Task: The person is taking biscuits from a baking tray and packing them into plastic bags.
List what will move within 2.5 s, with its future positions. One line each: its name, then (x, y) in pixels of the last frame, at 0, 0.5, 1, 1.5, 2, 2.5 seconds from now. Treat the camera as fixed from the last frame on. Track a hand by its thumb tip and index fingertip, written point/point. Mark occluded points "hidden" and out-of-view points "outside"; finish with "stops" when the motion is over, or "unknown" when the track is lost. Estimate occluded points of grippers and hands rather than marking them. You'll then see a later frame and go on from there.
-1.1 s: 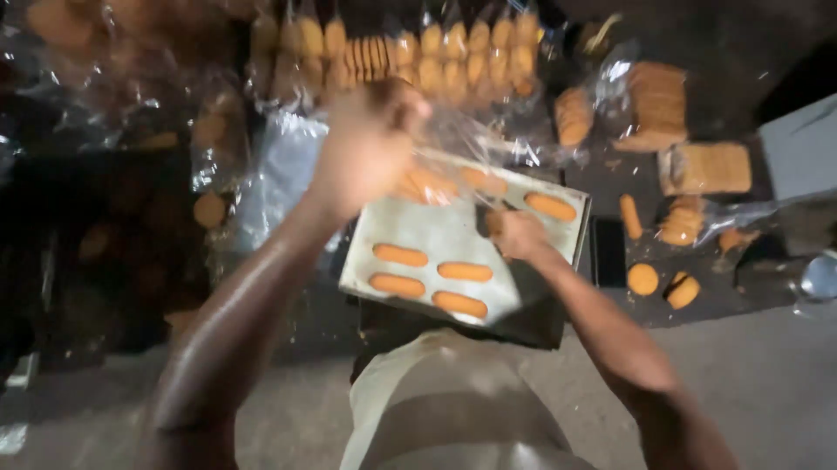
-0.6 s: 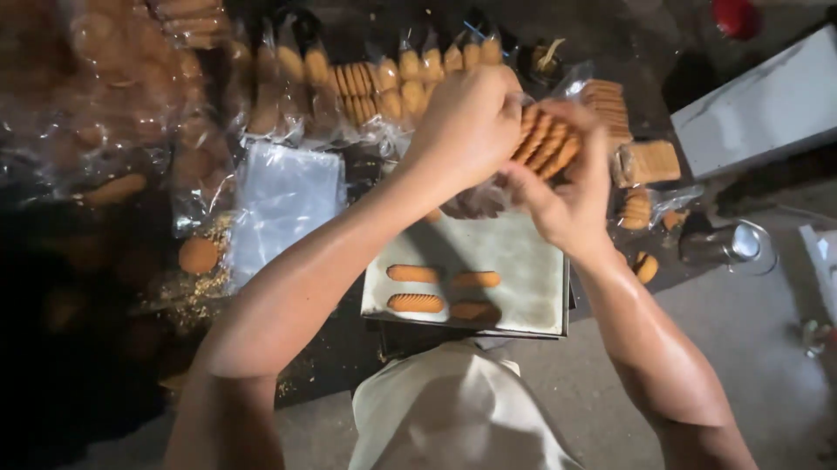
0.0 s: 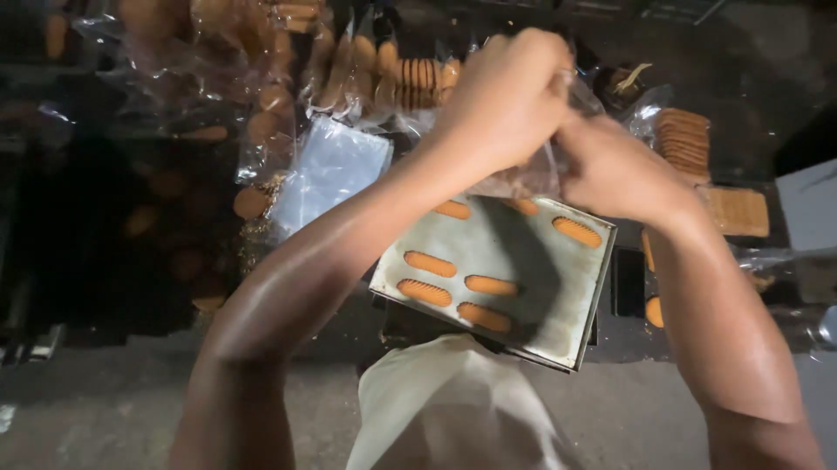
clear plastic bag of oblong ridged biscuits: (543, 146) (567, 209) (531, 320) (568, 323) (561, 332) (557, 335)
left hand: (554, 76)/(559, 71) (579, 176)/(581, 126) (554, 311)/(561, 293) (548, 302)/(552, 298) (545, 306)/(534, 305) (549, 335)/(560, 310)
right hand: (545, 192)/(531, 142) (589, 202)/(572, 195) (557, 299)/(549, 285) (603, 329)/(615, 329) (589, 325)/(608, 323) (580, 333)/(587, 326)

